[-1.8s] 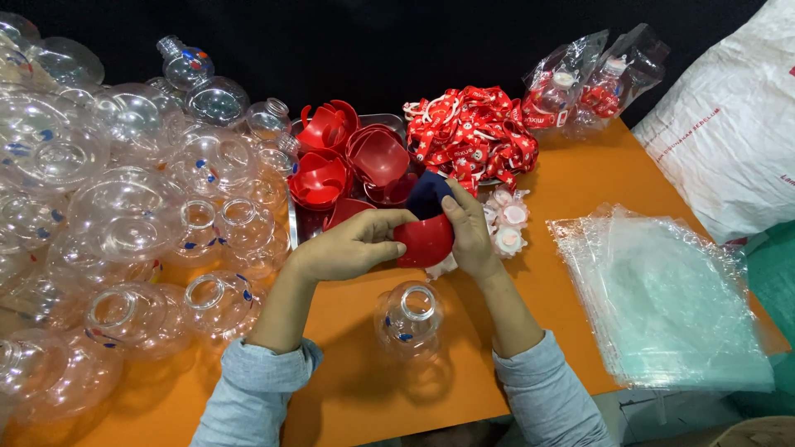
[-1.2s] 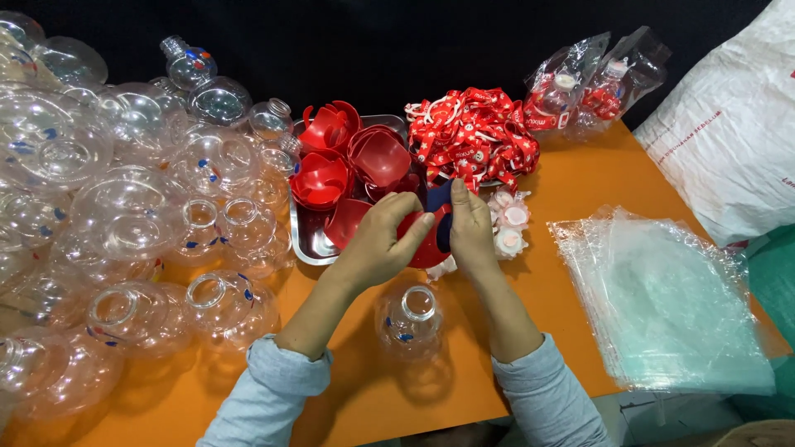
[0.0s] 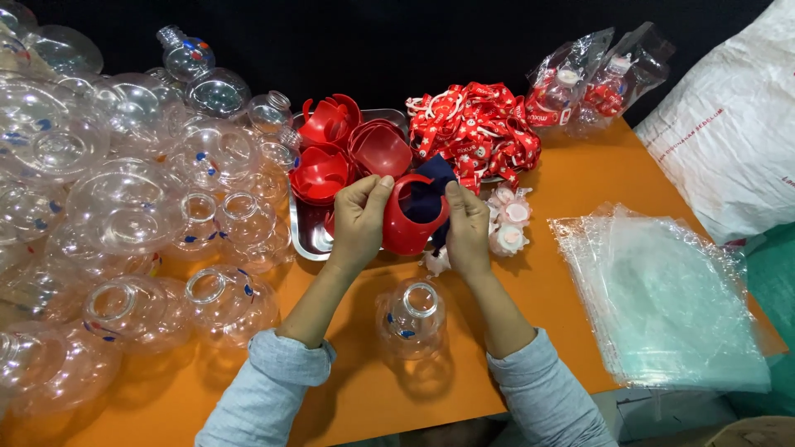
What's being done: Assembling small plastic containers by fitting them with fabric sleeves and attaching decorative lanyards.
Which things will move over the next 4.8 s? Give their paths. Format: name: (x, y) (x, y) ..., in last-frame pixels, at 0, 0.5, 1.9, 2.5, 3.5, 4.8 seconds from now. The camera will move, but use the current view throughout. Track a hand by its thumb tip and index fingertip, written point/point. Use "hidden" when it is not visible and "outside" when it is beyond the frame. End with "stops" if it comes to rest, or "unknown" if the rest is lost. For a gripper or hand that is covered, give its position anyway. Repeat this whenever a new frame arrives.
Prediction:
red plastic sleeve: (412, 217) (394, 204) (394, 210) (407, 212) (402, 216) (391, 219)
navy blue cloth: (431, 189) (423, 235) (403, 221) (414, 230) (419, 221) (393, 217)
left hand: (389, 174)/(394, 212) (359, 168)/(376, 192) (385, 170)/(405, 178) (407, 184)/(428, 186) (398, 176)/(418, 190) (385, 160)/(395, 197)
right hand: (458, 189)/(436, 202) (436, 198)/(414, 226) (399, 242)/(401, 229) (406, 215)/(415, 200) (423, 198)/(431, 193) (401, 239)/(388, 226)

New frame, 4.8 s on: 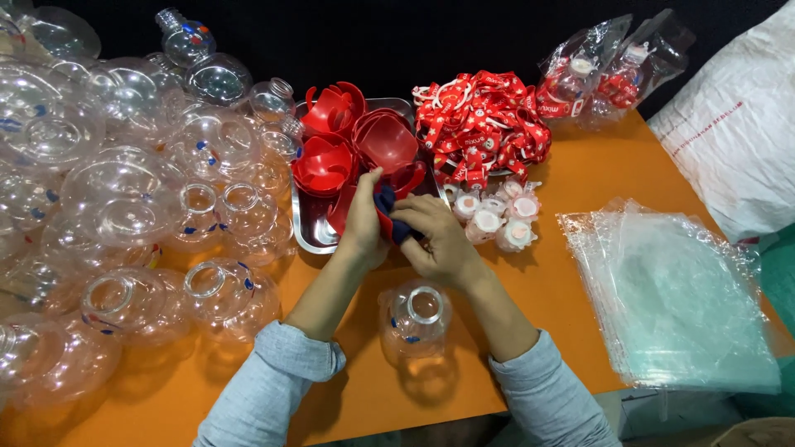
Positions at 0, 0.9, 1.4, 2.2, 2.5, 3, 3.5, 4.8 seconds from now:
red plastic sleeve: (390, 214) (395, 168) (426, 211) (431, 211) (436, 192) (410, 200) (433, 206) (401, 196)
navy blue cloth: (393, 211) (446, 181) (434, 175) (461, 174) (481, 173) (437, 188) (462, 175) (418, 190)
left hand: (383, 152)/(394, 191) (387, 178)/(401, 184) (418, 190)/(432, 209) (421, 183)/(437, 209) (450, 198)/(444, 184) (391, 178)/(411, 181) (442, 222)/(429, 172) (392, 203)/(400, 141)
right hand: (401, 234)/(387, 220) (427, 188)/(428, 198) (448, 189)/(431, 158) (465, 174)/(447, 171) (490, 175)/(472, 166) (430, 197)/(433, 169) (458, 173)/(444, 172) (399, 213)/(400, 172)

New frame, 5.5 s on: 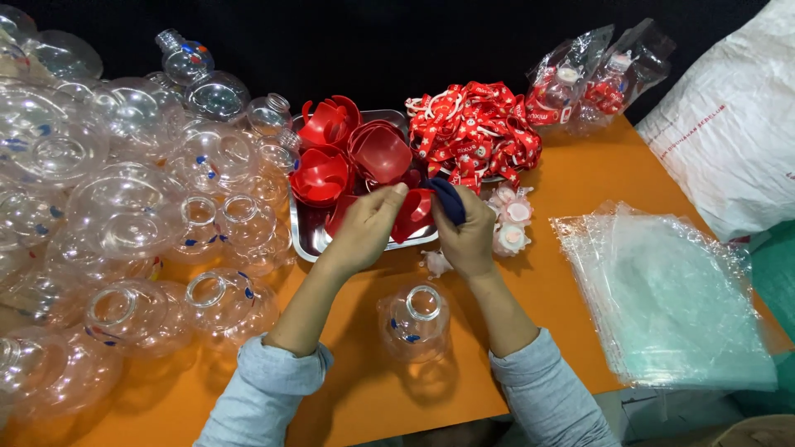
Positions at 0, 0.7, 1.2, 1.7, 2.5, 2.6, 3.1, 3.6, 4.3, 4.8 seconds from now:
red plastic sleeve: (411, 212) (395, 201) (397, 190) (398, 197) (426, 251) (432, 260) (456, 264) (435, 281) (411, 306) (406, 312)
navy blue cloth: (446, 200) (414, 191) (417, 227) (428, 258) (472, 353) stops
clear snowman-shaped bottle: (416, 322) (416, 322) (416, 322) (416, 322) (416, 322) (416, 322) (416, 322) (405, 332) (407, 355) (395, 341)
left hand: (403, 187)/(416, 202) (378, 188)/(396, 196) (374, 178)/(395, 180) (383, 182)/(396, 168) (426, 230)/(429, 215) (437, 242)/(439, 221) (413, 366)/(405, 247) (412, 369)/(377, 277) (414, 396)/(398, 324) (410, 375)/(383, 319)
right hand: (431, 198)/(432, 192) (382, 230)/(387, 194) (384, 236)/(399, 231) (442, 235)/(436, 249) (486, 272)/(479, 240) (467, 267)/(468, 233) (480, 271)/(481, 249) (446, 292)/(458, 263) (426, 318)/(421, 287) (421, 332)/(411, 299)

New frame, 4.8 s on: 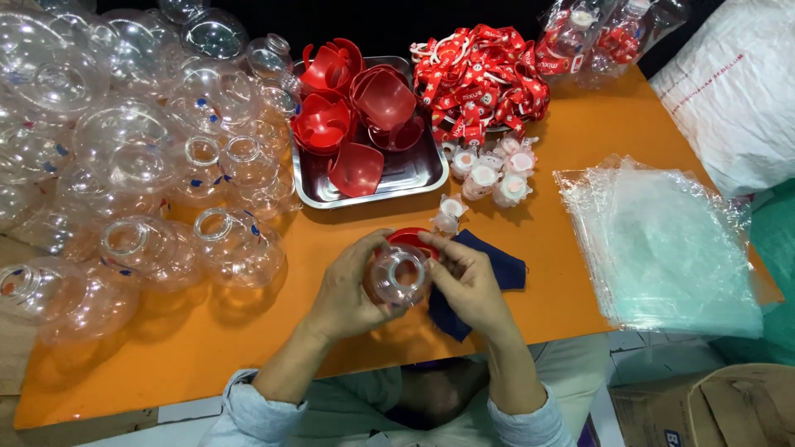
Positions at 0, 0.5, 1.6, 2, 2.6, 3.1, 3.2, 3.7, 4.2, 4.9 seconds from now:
red plastic sleeve: (410, 246) (412, 244) (412, 259) (416, 263) (400, 284) (391, 265) (391, 264) (401, 242) (394, 228) (385, 239)
clear snowman-shaped bottle: (399, 277) (388, 269) (379, 285) (377, 290) (381, 293) (385, 268) (387, 264) (400, 241) (398, 224) (389, 236)
left hand: (413, 304)/(389, 252) (407, 296)/(389, 229) (401, 318)/(392, 229) (399, 322)/(384, 248) (382, 327)/(387, 253) (386, 260)/(385, 243) (388, 252)/(387, 235) (418, 247)/(379, 193) (410, 238)/(378, 189) (382, 244)/(371, 197)
right hand: (425, 264)/(416, 234) (415, 268)/(428, 221) (418, 249)/(396, 226) (413, 250)/(393, 228) (407, 266)/(385, 246) (430, 224)/(379, 221) (429, 226)/(382, 217) (457, 202)/(405, 191) (442, 207)/(398, 195) (423, 238)/(445, 203)

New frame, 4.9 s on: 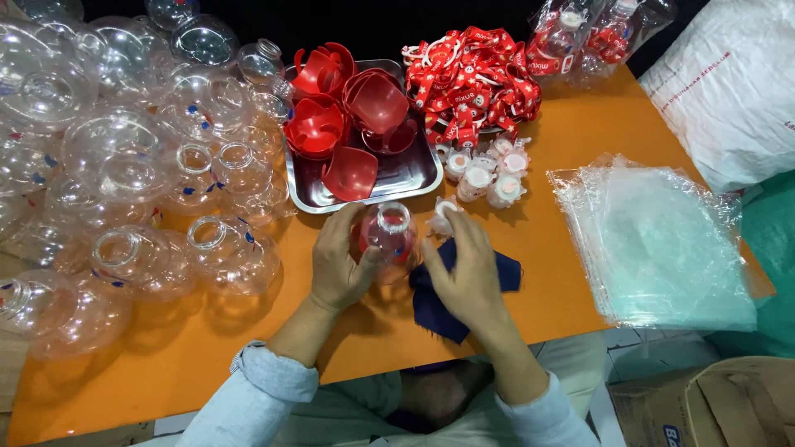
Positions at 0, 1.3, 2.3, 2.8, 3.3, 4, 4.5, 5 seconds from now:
navy blue cloth: (463, 287) (417, 236) (371, 245) (413, 255) (421, 243) (419, 241) (464, 249) (454, 259)
clear snowman-shaped bottle: (386, 241) (378, 242) (378, 251) (377, 255) (380, 255) (377, 247) (393, 256) (395, 256)
left hand: (380, 249)/(367, 203) (396, 233)/(375, 211) (378, 224)/(388, 219) (333, 215)/(382, 206) (301, 222)/(359, 213) (356, 223)/(366, 210) (403, 256)/(383, 226) (400, 285)/(384, 223)
right hand: (420, 243)/(441, 207) (413, 231)/(410, 206) (371, 278)/(381, 214) (410, 247)/(390, 222) (414, 225)/(394, 209) (424, 240)/(403, 226) (471, 245)/(462, 260) (436, 267)/(467, 237)

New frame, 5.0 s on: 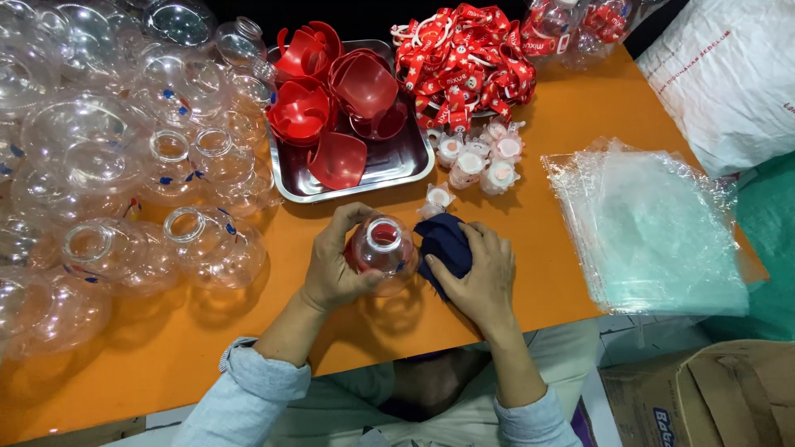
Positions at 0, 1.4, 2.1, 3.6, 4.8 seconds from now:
navy blue cloth: (445, 250) (446, 258) (467, 261) stops
red printed lanyard: hidden hidden hidden (430, 58) (687, 118)
left hand: (388, 279)/(371, 213) (379, 264)/(367, 197) (387, 167)/(385, 158) (396, 34)/(390, 40) (690, 82)/outside
right hand: (426, 258)/(459, 226) (456, 257)/(464, 237) (480, 198)/(484, 189) (479, 102)/(480, 98) (763, 16)/(719, 19)

